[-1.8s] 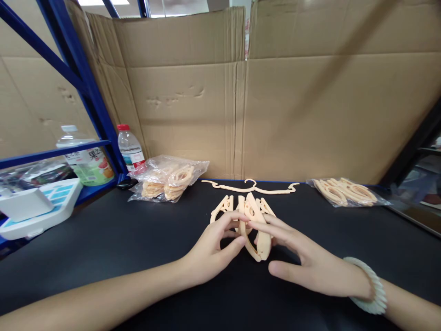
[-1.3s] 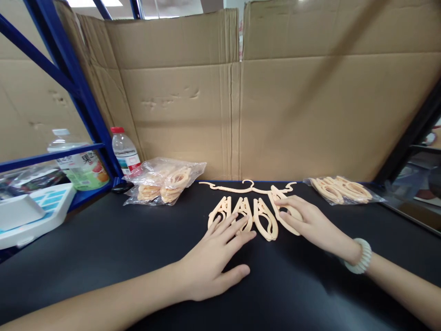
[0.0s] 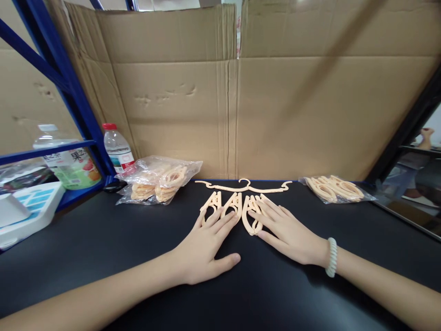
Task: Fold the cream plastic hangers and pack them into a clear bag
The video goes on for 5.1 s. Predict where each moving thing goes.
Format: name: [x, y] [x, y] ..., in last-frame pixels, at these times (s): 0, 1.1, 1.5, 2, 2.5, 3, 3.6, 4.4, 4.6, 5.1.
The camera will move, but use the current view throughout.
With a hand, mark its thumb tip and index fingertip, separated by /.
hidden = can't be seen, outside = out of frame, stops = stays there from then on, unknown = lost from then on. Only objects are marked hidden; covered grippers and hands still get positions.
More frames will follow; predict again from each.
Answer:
cream folding plastic hanger: [245, 188] [245, 188] [245, 188] [245, 188] [245, 188] [244, 188] [248, 182] [270, 178] [261, 191] [245, 203]
left hand: [238, 258]/[243, 217] [232, 251]/[231, 259] [231, 259]/[233, 263] [231, 260]/[234, 262] [230, 260]/[234, 262] [230, 261]/[233, 263] [228, 254]/[233, 257] [202, 202]/[197, 187] [206, 203]/[204, 188] [225, 227]/[234, 219]
right hand: [259, 233]/[249, 212] [277, 205]/[275, 212] [276, 206]/[283, 216] [277, 207]/[283, 216] [275, 194]/[272, 191] [266, 187]/[263, 188] [273, 183]/[271, 184] [297, 194]/[294, 194] [291, 201]/[286, 201] [285, 214]/[268, 209]

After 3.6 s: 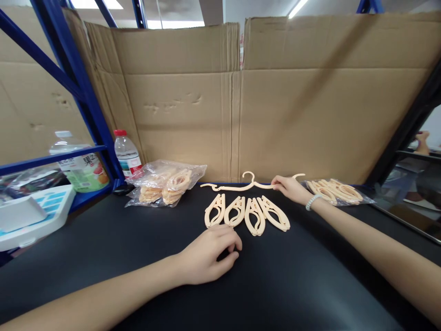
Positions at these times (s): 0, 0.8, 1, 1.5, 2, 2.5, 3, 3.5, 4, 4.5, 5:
cream folding plastic hanger: [251, 185] [273, 182] [264, 194] [250, 204] [246, 195] [245, 195] [246, 194] [252, 202] [254, 221] [257, 235] [251, 235]
left hand: [235, 253]/[240, 255] [210, 203]/[204, 190] [214, 204]/[211, 191] [232, 227]/[240, 219] [228, 217]/[230, 214] [228, 216]/[230, 214] [226, 216]/[229, 214] [230, 220]/[226, 214] [228, 213]/[217, 204] [237, 219]/[229, 216] [241, 226]/[234, 217]
right hand: [275, 186]/[274, 187] [298, 196]/[295, 196] [292, 203]/[288, 203] [288, 216]/[271, 211] [302, 203]/[287, 200] [300, 206]/[284, 199] [284, 208]/[277, 193] [290, 201]/[283, 199] [286, 205]/[277, 203] [284, 206]/[287, 204] [270, 244]/[252, 232]

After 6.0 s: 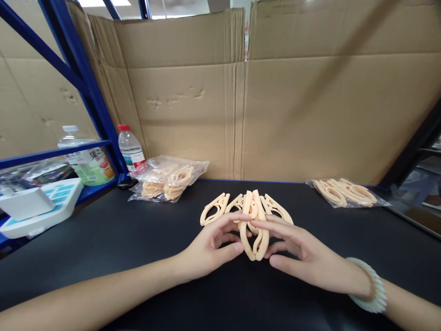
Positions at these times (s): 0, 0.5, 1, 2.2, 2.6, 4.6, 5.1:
cream folding plastic hanger: [254, 229] [254, 228] [254, 225] [299, 213] [293, 214] [279, 196] [279, 196]
cream folding plastic hanger: [278, 211] [278, 211] [278, 211] [278, 211] [277, 215] [261, 192] [261, 192]
cream folding plastic hanger: [235, 206] [235, 206] [235, 206] [235, 206] [237, 209] [230, 190] [230, 188]
cream folding plastic hanger: [214, 209] [214, 209] [214, 209] [214, 209] [216, 208] [212, 190] [211, 188]
left hand: [246, 247]/[252, 219] [243, 242]/[250, 218] [244, 243]/[249, 216] [234, 247]/[244, 218] [235, 248]/[244, 217] [231, 217]/[237, 207] [229, 215]/[238, 205]
right hand: [271, 259]/[252, 223] [271, 259]/[253, 222] [272, 253]/[255, 221] [291, 214]/[287, 202] [284, 226]/[281, 200] unknown

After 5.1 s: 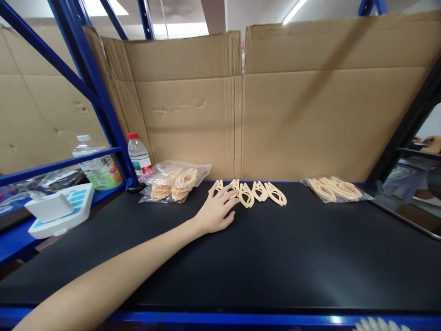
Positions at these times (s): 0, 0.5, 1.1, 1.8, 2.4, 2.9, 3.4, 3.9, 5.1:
cream folding plastic hanger: [276, 194] [276, 194] [276, 194] [276, 194] [276, 194] [278, 193] [283, 201] [280, 199] [256, 226]
clear plastic bag: [182, 173] [181, 175] [199, 178] [244, 222] [252, 230] [256, 229] [252, 226] [249, 224] [245, 221]
left hand: [233, 212]/[241, 203] [211, 188]/[214, 177] [218, 192]/[224, 194] [250, 253]/[253, 257] [246, 231]/[252, 222] [244, 228]/[253, 226] [244, 228]/[258, 228] [248, 231]/[262, 224] [245, 234]/[261, 215]

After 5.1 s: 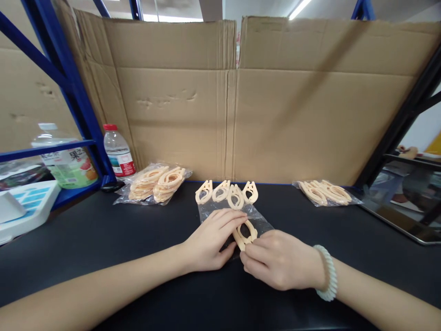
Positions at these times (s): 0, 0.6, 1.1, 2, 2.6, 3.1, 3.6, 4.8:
cream folding plastic hanger: [245, 234] [255, 226] [254, 225] [259, 220] [259, 221] [255, 223] stops
cream folding plastic hanger: [250, 193] [250, 193] [250, 193] [250, 193] [250, 193] [252, 194] hidden [229, 234]
clear plastic bag: [233, 226] [238, 236] [242, 243] [251, 245] [252, 246] [249, 247] [251, 248] [247, 251]
left hand: [232, 242]/[251, 221] [247, 270]/[267, 240] [247, 272]/[266, 242] [247, 274]/[271, 246] [244, 264]/[262, 264] [230, 262]/[237, 263] [225, 259]/[236, 259] [224, 259]/[228, 269]
right hand: [247, 261]/[253, 265] [253, 258]/[259, 267] [259, 245]/[255, 236] [264, 237]/[253, 235] [261, 206]/[252, 204] [263, 193]/[246, 187] unknown

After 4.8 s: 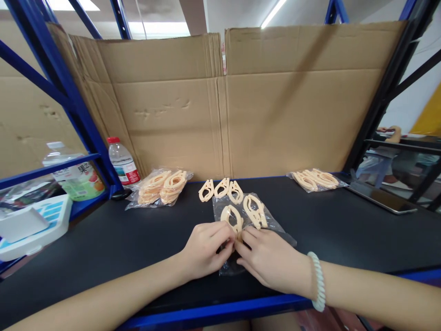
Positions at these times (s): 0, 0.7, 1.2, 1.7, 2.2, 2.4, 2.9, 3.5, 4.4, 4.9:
cream folding plastic hanger: [232, 222] [225, 213] stops
cream folding plastic hanger: [235, 192] [235, 192] [235, 192] [241, 191] [255, 186] [266, 189] [290, 241] [254, 211] [253, 208] [253, 208]
cream folding plastic hanger: [222, 188] [222, 188] [222, 188] [222, 188] [222, 188] [222, 188] [222, 188] [222, 188] [222, 189] [239, 178]
clear plastic bag: [248, 232] [246, 231] [247, 234] [247, 233] [248, 232] [247, 232] [245, 231] [239, 227] [246, 228] [246, 227]
left hand: [230, 240]/[234, 247] [229, 240]/[232, 246] [227, 249]/[230, 251] [228, 252]/[233, 252] [229, 247]/[236, 251] [227, 245]/[236, 250] [226, 241]/[246, 240] [226, 239]/[246, 230] [225, 243]/[235, 250] [224, 240]/[233, 248]
right hand: [239, 261]/[236, 247] [232, 272]/[229, 237] [249, 193]/[234, 189] [252, 190]/[245, 188] [268, 187]/[262, 188] [281, 187]/[274, 185] [321, 237]/[309, 228] [263, 232]/[256, 235] [229, 186]/[219, 185] [253, 176]/[242, 174]

